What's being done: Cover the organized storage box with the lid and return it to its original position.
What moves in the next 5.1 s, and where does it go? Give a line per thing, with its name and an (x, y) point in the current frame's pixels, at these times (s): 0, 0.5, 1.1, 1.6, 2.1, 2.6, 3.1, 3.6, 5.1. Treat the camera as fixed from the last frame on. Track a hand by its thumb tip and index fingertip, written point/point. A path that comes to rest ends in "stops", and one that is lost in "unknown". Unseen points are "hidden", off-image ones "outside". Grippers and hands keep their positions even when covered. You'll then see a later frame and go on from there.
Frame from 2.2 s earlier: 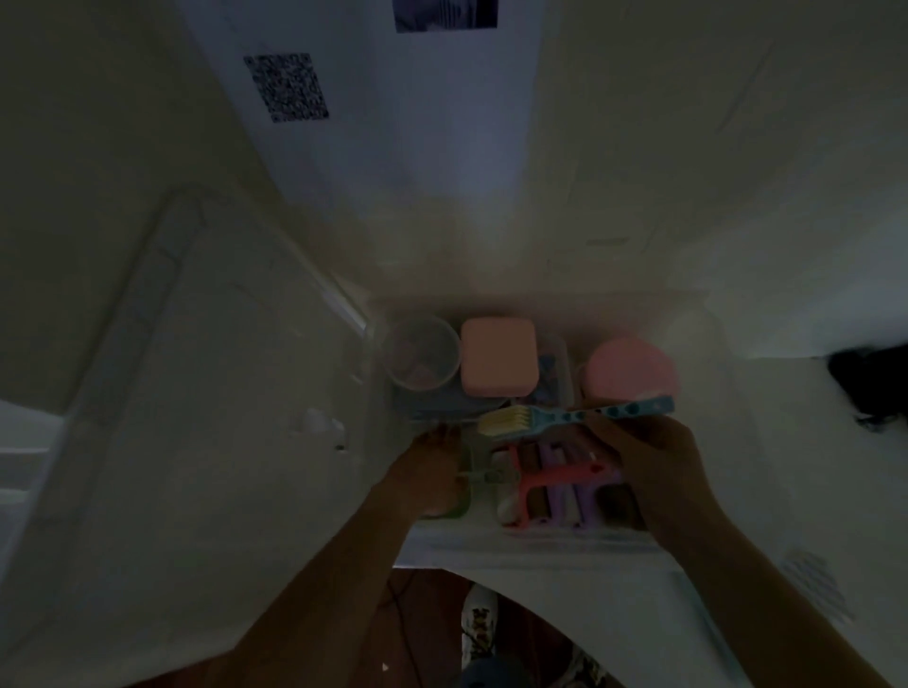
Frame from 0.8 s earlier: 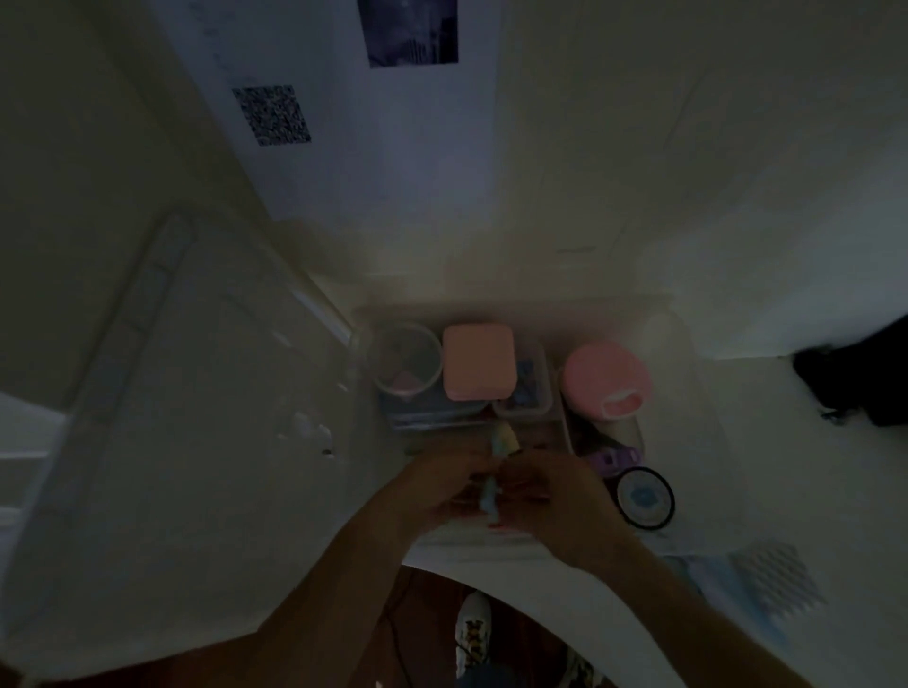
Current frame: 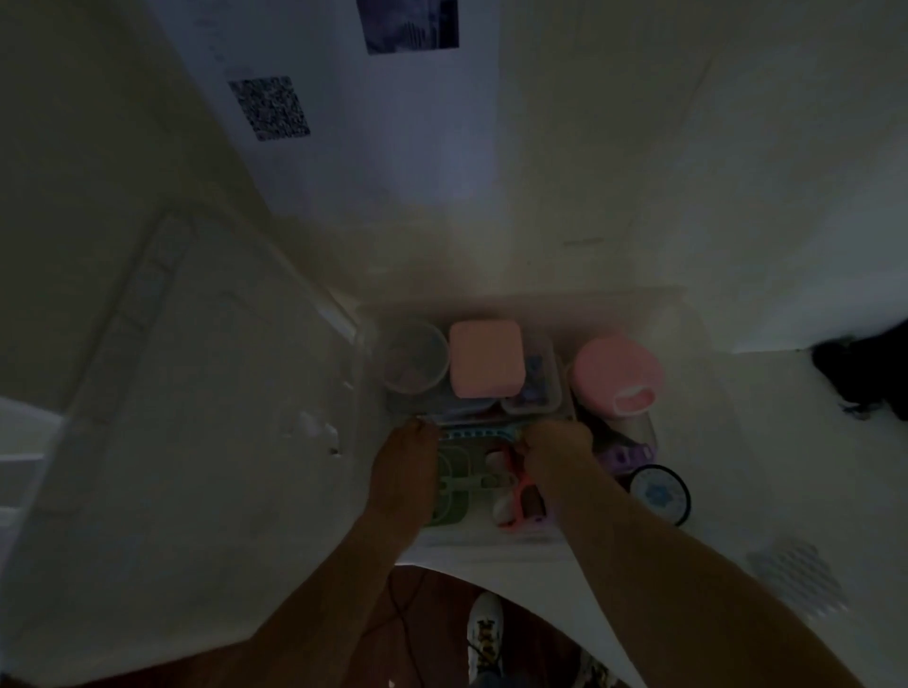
clear zip pouch with blue edge: (729, 610) (729, 610) (729, 610) (729, 610) (729, 610) (729, 610) (732, 596) (886, 570) (535, 434)
left hand: (421, 474)/(436, 447) (445, 480)/(456, 452) (443, 488)/(446, 430) (454, 499)/(461, 447) (462, 488)/(458, 443) outside (734, 587)/(692, 572) (899, 605)/(836, 527) (523, 399)/(507, 392)

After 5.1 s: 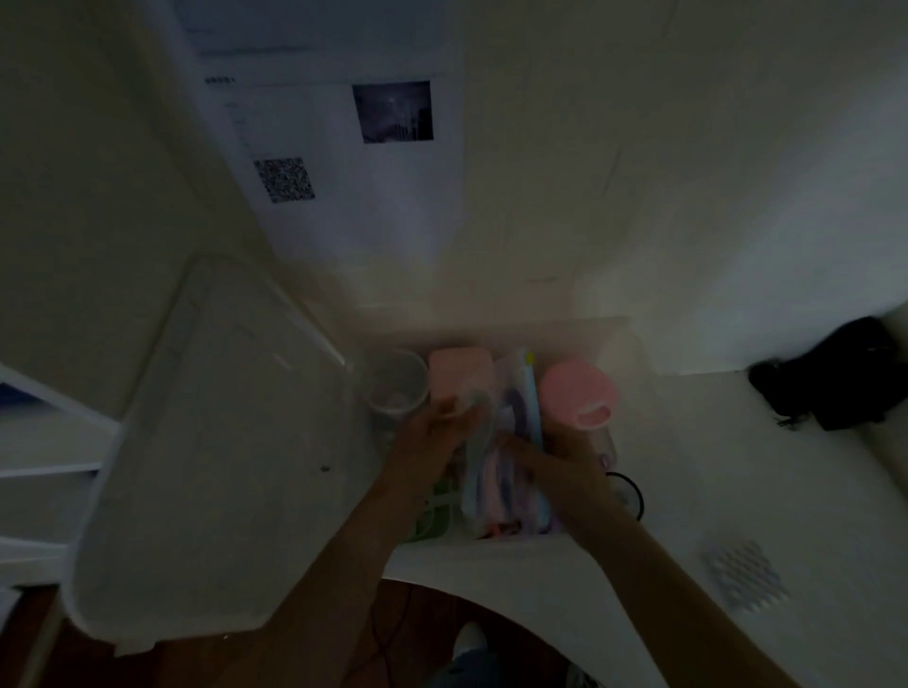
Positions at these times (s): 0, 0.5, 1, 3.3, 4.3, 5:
clear zip pouch with blue edge: (504, 443) (510, 464) (519, 421) (448, 527) (468, 533) (468, 533)
white perforated plastic grid: (746, 575) (746, 575) (746, 575) (746, 575) (763, 577) (768, 450)
left hand: (490, 410)/(478, 407) (506, 455)/(498, 446) (470, 407)/(477, 411) (447, 498)/(440, 473) (783, 581)/(758, 555) (765, 470)/(764, 438)
right hand: (505, 439)/(508, 443) (533, 442)/(526, 440) (568, 426)/(562, 377) (478, 507)/(467, 505) (805, 576)/(789, 556) (789, 491)/(816, 439)

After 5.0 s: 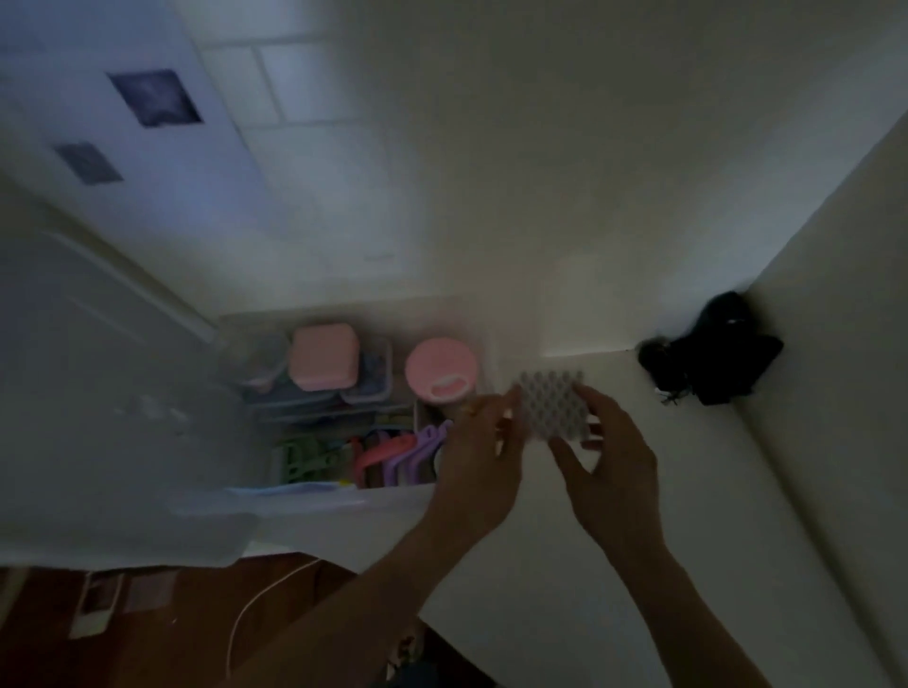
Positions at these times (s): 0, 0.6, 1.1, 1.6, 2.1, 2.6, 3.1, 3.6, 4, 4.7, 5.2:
white perforated plastic grid: (552, 404) (434, 353) stops
clear plastic storage box: (355, 411) (355, 411) (355, 411) (355, 411) (355, 411) (355, 411) (387, 421) (498, 458) (499, 461) (476, 481) (458, 594)
left hand: (518, 417)/(527, 389) (418, 371)/(430, 352) (302, 417)/(312, 392) (247, 428)/(247, 379) (246, 444)/(239, 403) (213, 432)/(213, 408) (228, 439)/(241, 393) (339, 446)/(357, 403) (341, 452)/(357, 406) (361, 459)/(362, 407) outside
right hand: (554, 439)/(576, 390) (446, 369)/(451, 361) (436, 434)/(439, 406) (433, 462)/(448, 487) (410, 446)/(421, 438) (452, 411)/(459, 379) (538, 437)/(546, 404) (669, 506)/(683, 476) (670, 511)/(686, 483) (634, 520)/(643, 495) (20, 391)/outside

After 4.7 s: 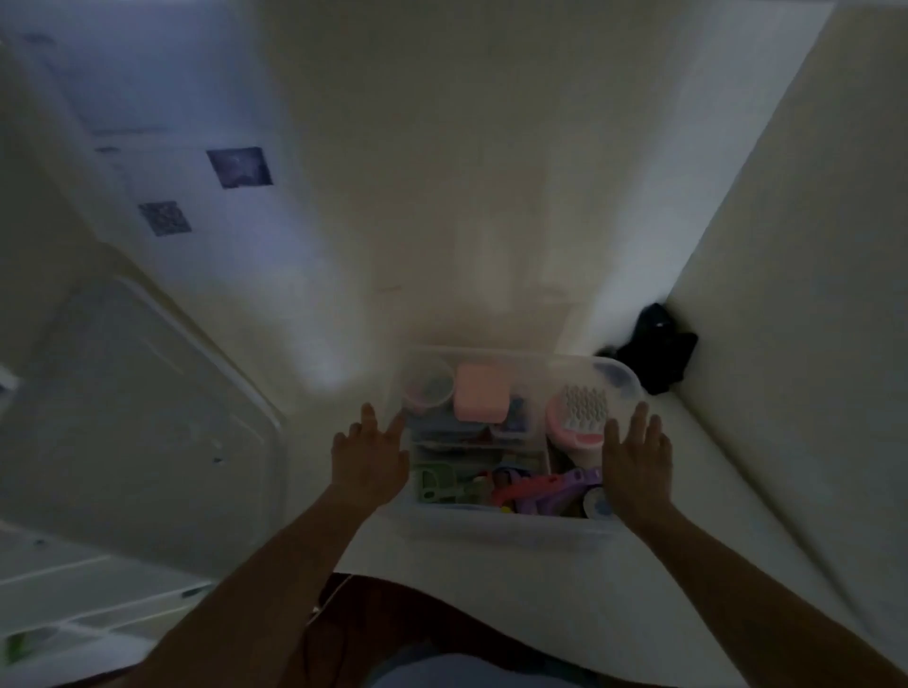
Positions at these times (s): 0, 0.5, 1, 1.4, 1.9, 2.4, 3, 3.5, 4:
clear plastic storage box: (511, 443) (521, 517) (521, 517) (521, 517) (521, 517) (521, 517) hidden hidden hidden
translucent box lid with handle: (142, 433) (142, 433) (304, 437) (474, 382) (522, 434) (518, 448) stops
left hand: (404, 450)/(397, 407) (58, 420)/(33, 346) (282, 399)/(271, 354) (334, 365)/(311, 353) (406, 405)/(391, 386) (401, 425)/(391, 397) (455, 438)/(440, 389) (457, 428)/(453, 390) (457, 431)/(455, 392)
right hand: (626, 466)/(629, 448) (177, 380)/(155, 333) (293, 334)/(312, 327) (629, 336)/(613, 314) (662, 424)/(651, 411) (655, 437)/(663, 425) (578, 458)/(607, 422) (550, 431)/(574, 401) (547, 439)/(572, 407)

